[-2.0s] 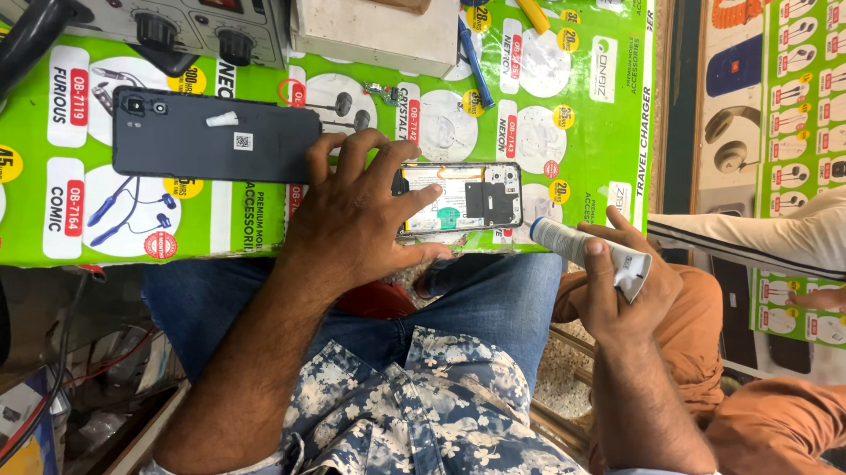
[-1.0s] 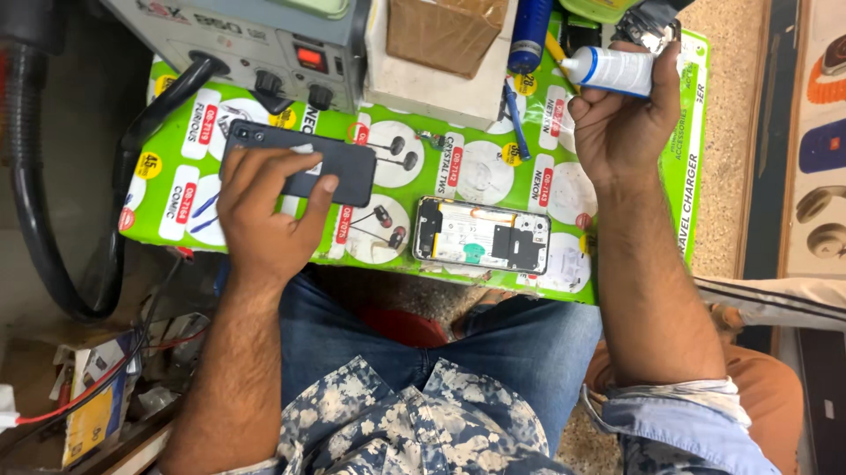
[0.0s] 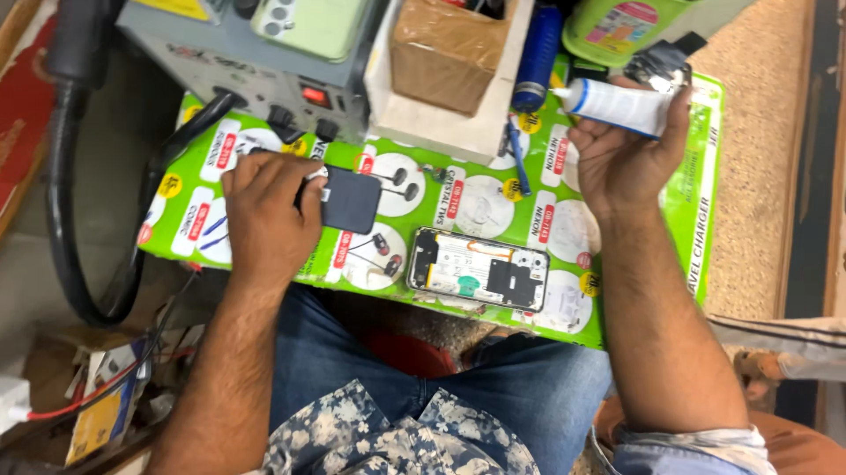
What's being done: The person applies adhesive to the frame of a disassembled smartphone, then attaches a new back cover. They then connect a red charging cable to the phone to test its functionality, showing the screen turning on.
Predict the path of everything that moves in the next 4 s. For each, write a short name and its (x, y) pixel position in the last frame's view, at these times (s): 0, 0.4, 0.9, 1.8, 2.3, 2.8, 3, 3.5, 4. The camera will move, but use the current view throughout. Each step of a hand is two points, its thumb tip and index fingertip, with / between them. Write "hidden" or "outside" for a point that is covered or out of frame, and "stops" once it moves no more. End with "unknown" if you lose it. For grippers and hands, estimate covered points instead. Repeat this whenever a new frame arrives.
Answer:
white glue tube: (619, 106) (634, 106) (612, 104) (599, 112) (599, 112) (605, 123) (610, 119) (611, 115) (604, 116)
small white glue cap: (317, 173) (533, 107) (518, 114) (520, 118) (518, 119) (520, 137) (529, 137) (532, 122) (531, 121)
left hand: (321, 180)/(319, 165) (539, 115)/(544, 94) (527, 122)/(523, 108) (529, 128)/(527, 117) (527, 130)/(527, 117) (524, 145)/(529, 129) (524, 143)/(520, 124) (540, 132)/(528, 122) (534, 131)/(515, 123)
right hand: (696, 93)/(617, 83) (686, 95)/(631, 88) (658, 102)/(607, 95) (653, 110)/(600, 110) (654, 110)/(600, 111) (644, 123)/(602, 125) (654, 125)/(610, 116) (651, 120)/(605, 109) (643, 125)/(601, 112)

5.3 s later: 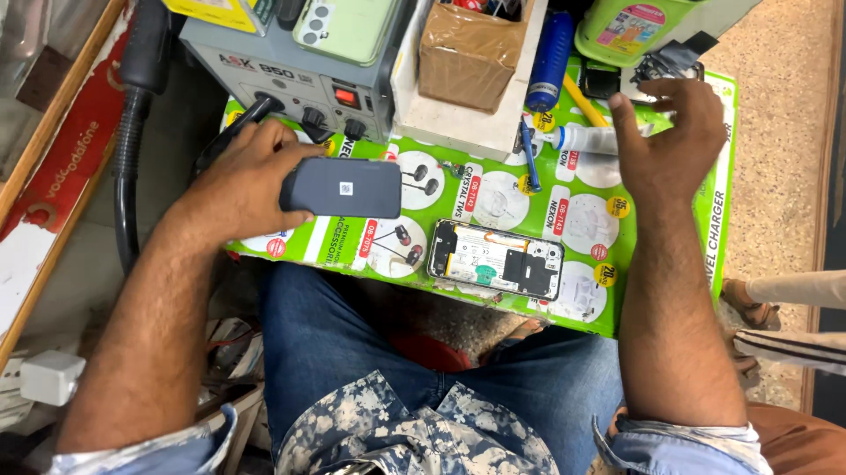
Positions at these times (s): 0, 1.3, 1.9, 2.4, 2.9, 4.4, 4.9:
smartphone: (496, 260) (499, 273) (484, 266) (458, 289) (478, 247) (461, 247) (463, 249)
yellow phone back cover with dark inside: (330, 187) (620, 145) (627, 146) (677, 140) (572, 161) (460, 244) (462, 246)
left hand: (303, 221)/(320, 148) (471, 315)/(521, 233) (480, 259)/(481, 201) (484, 245)/(495, 259) (447, 288)/(441, 205) (416, 286)/(421, 223) (422, 274)/(420, 234)
right hand: (619, 107)/(646, 102) (703, 169)/(590, 119) (697, 177)/(596, 119) (748, 165)/(663, 100) (600, 206)/(569, 146) (486, 294)/(456, 239) (488, 296)/(455, 240)

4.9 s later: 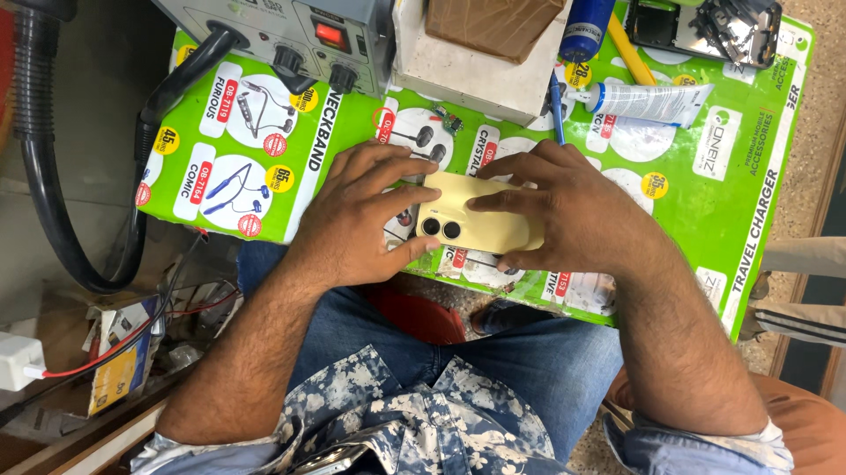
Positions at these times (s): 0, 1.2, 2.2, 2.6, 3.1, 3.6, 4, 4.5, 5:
smartphone: (484, 216) (499, 215) (503, 208) (504, 205) (502, 207) (504, 206) (499, 209) (505, 221) (505, 221)
yellow phone back cover with dark inside: (484, 215) (500, 214) (504, 206) (505, 204) (503, 205) (505, 204) (499, 208) (505, 220) (505, 220)
red rubber band: (383, 120) (383, 120) (383, 120) (383, 120) (383, 120) (383, 120) (383, 120) (383, 120) (513, 149)
left hand: (433, 242)/(432, 196) (437, 242)/(446, 219) (448, 245)/(445, 217) (448, 242)/(447, 216) (447, 244)/(444, 216) (445, 241)/(443, 216) (436, 241)/(432, 214) (411, 176)/(405, 146) (457, 159)/(451, 147)
right hand: (509, 268)/(474, 204) (539, 245)/(526, 196) (578, 208)/(574, 187) (574, 210)/(575, 191) (574, 222)/(570, 189) (563, 256)/(550, 172) (557, 265)/(554, 187) (549, 194)/(575, 161) (549, 185)/(570, 135)

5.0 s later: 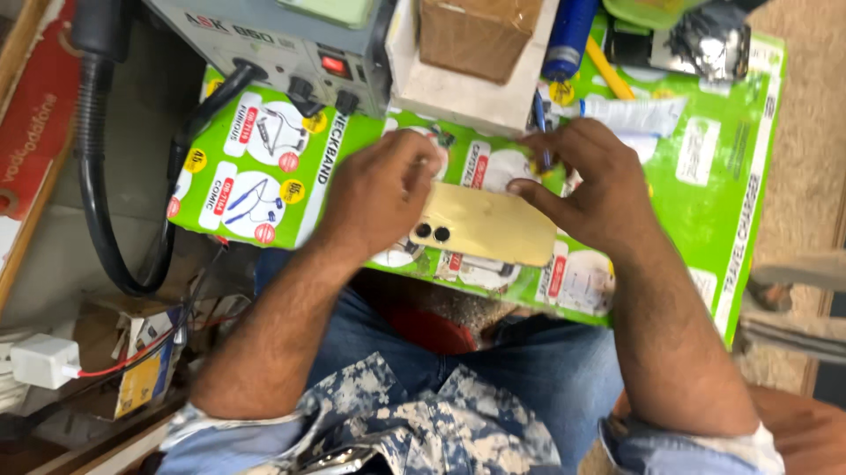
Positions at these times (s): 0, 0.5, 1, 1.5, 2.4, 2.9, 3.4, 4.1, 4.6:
smartphone: (484, 224) (484, 224) (484, 224) (483, 232) (391, 131) (462, 207) (497, 294) (442, 227) (431, 260)
yellow phone back cover with dark inside: (484, 224) (484, 224) (484, 224) (489, 234) (390, 131) (462, 207) hidden hidden hidden
red rubber band: (493, 159) (627, 188) (646, 229) (688, 196) (519, 241) (486, 339) (464, 318) (440, 295) (450, 306)
left hand: (432, 168)/(427, 158) (508, 282)/(476, 277) (570, 308)/(578, 312) (471, 275)/(510, 203) (409, 188)/(378, 87) (494, 263)/(469, 162) (474, 303)/(486, 304) (426, 224)/(452, 192) (441, 280)/(452, 250)
right hand: (515, 190)/(528, 146) (666, 117)/(672, 117) (644, 177)/(660, 142) (678, 218)/(719, 65) (587, 307)/(528, 266) (499, 440)/(616, 411) (510, 323)/(517, 274) (459, 326)/(457, 320) (460, 337)/(485, 321)

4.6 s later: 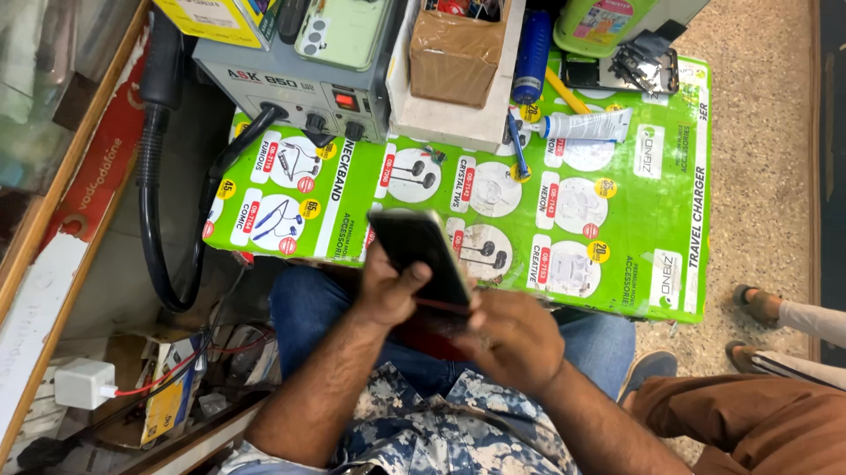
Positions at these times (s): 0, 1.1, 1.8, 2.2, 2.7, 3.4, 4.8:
smartphone: (423, 264) (499, 232) (498, 226) (481, 225) (490, 222) stops
red rubber band: (443, 306) (470, 272) (458, 249) (443, 240) (454, 217) stops
left hand: (431, 278)/(440, 255) (437, 233)/(438, 250) (477, 215)/(464, 206) (468, 212)/(457, 198) outside (496, 12)/(456, 9) outside
right hand: (454, 333)/(473, 313) (537, 226)/(545, 202) (553, 205)/(562, 180) (543, 85)/(551, 81) (527, 107)/(539, 95) (572, 79)/(627, 30) outside

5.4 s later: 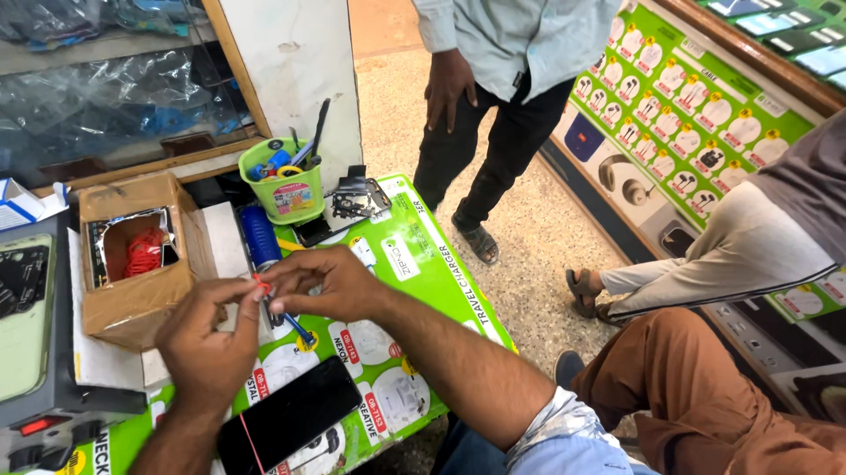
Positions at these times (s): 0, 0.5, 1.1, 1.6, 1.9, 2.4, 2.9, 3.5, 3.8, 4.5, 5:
smartphone: (290, 417) (290, 417) (290, 417) (290, 417) (290, 417) (290, 417) (290, 417) (294, 396) (270, 399) (236, 369) (241, 350)
red rubber band: (251, 443) (251, 443) (251, 443) (251, 443) (251, 443) (251, 443) (251, 443) (257, 429) (232, 443) (200, 427) (216, 420)
red rubber band: (262, 285) (265, 301) (285, 269) (280, 298) (282, 293) (386, 218) (318, 279) (317, 232) (279, 281) (279, 296) (267, 310)
left hand: (258, 292)/(247, 285) (260, 304)/(248, 295) (257, 296)/(255, 285) (262, 318)/(260, 314) (266, 296)/(274, 299) (273, 347)/(274, 352) (295, 318)/(324, 315) (304, 452)/(249, 406) (282, 447)/(230, 398) (261, 408)/(176, 395) (274, 399)/(199, 349)
right hand: (282, 306)/(266, 277) (276, 307)/(273, 296) (306, 267)/(306, 261) (294, 292)/(294, 285) (296, 298)/(299, 293) (375, 193)/(362, 193) (299, 314)/(294, 231) (300, 257)/(297, 197) (279, 319)/(250, 259) (277, 335)/(237, 267) (270, 357)/(228, 276)

